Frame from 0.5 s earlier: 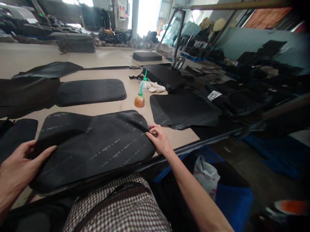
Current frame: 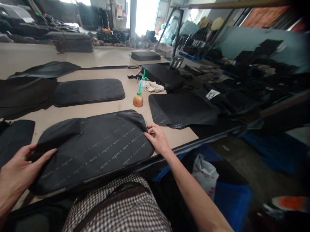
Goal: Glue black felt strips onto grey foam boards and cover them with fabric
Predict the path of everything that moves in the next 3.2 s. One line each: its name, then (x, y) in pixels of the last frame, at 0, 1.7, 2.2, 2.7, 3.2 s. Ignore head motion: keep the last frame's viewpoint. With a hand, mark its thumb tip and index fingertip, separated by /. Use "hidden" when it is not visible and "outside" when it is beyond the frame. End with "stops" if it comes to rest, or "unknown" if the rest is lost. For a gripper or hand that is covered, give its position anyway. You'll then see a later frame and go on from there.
black fabric panel with printed lettering: (94, 150) (107, 150) (107, 147) (106, 144) (104, 144)
left hand: (50, 150)/(38, 146) (50, 156)/(46, 151) (50, 155)/(41, 143) (50, 153)/(56, 146) (88, 150)/(90, 134)

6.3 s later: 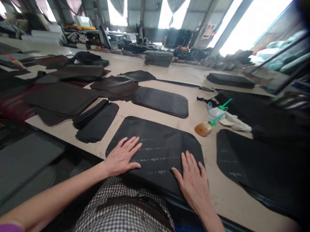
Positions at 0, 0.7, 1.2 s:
left hand: (140, 161)/(142, 141) (138, 172)/(146, 150) (135, 123)/(135, 115)
right hand: (177, 167)/(186, 152) (176, 161)/(182, 149) (190, 137)/(195, 132)

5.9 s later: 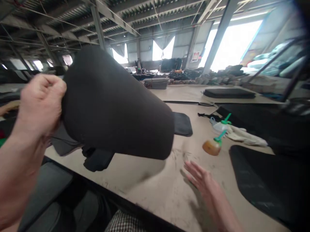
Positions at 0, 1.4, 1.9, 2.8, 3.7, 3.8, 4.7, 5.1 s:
plain black rounded sheet: (116, 110) (155, 172) stops
amber glue bottle with green nozzle: (212, 147) (195, 142) (132, 163) (121, 160) (143, 142) (149, 143) (231, 177) (266, 224)
left hand: (67, 89)/(68, 89) (155, 187)/(159, 168) (159, 196)/(158, 177) (156, 192)/(158, 179) (158, 191)/(158, 174) (157, 192)/(159, 174) (158, 193)/(162, 177) (158, 194)/(162, 178)
right hand: (205, 172)/(192, 164) (191, 145)/(198, 136) (138, 164)/(141, 156) (130, 168)/(127, 155) (150, 147)/(145, 138) (156, 148)/(150, 139) (239, 189)/(228, 168) outside/(263, 209)

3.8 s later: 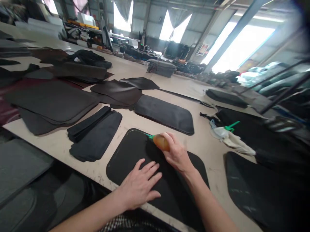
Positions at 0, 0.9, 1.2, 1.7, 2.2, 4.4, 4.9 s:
amber glue bottle with green nozzle: (161, 142) (227, 183) (247, 225) outside (173, 221) hidden hidden
left hand: (162, 196)/(163, 175) (159, 195)/(165, 178) (158, 194)/(165, 178) (158, 192)/(162, 177) (124, 160)/(130, 147) (27, 180)/(25, 182) unknown
right hand: (164, 147)/(160, 135) (247, 204)/(244, 183) outside outside outside/(189, 226) unknown

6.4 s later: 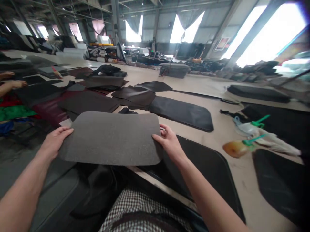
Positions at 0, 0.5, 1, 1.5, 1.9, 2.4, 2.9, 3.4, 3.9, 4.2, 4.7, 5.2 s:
grey foam board: (114, 138) (163, 145) (175, 154) (171, 158) (171, 157) (182, 165) (185, 169) (182, 168) (180, 166) (177, 162) stops
left hand: (76, 130)/(74, 130) (120, 129)/(116, 127) (143, 135)/(137, 132) (143, 137)/(137, 134) (143, 136)/(138, 134) (147, 138)/(142, 133) (143, 146)/(143, 135) (142, 146)/(144, 135) (141, 143)/(145, 141) (167, 148)/(169, 135) (161, 145)/(162, 133) (163, 147)/(164, 133)
right hand: (153, 135)/(157, 125) (225, 164)/(227, 151) (250, 186)/(254, 173) (243, 191)/(246, 177) (239, 190)/(244, 178) (233, 192)/(232, 181) unknown

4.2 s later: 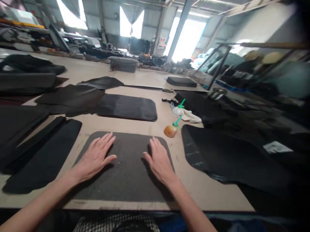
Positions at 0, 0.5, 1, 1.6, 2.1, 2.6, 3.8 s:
amber glue bottle with green nozzle: (170, 131) (170, 131) (170, 131) (170, 131) (170, 131) hidden (99, 158)
left hand: (113, 155)/(114, 139) (111, 151)/(111, 137) (112, 153)/(112, 137) (129, 182)/(139, 163) (130, 185)/(141, 162) (129, 186)/(138, 162) (121, 189)/(119, 159)
right hand: (148, 154)/(153, 142) (144, 153)/(151, 140) (158, 156)/(154, 146) (157, 161)/(151, 145) (168, 140)/(167, 136) unknown

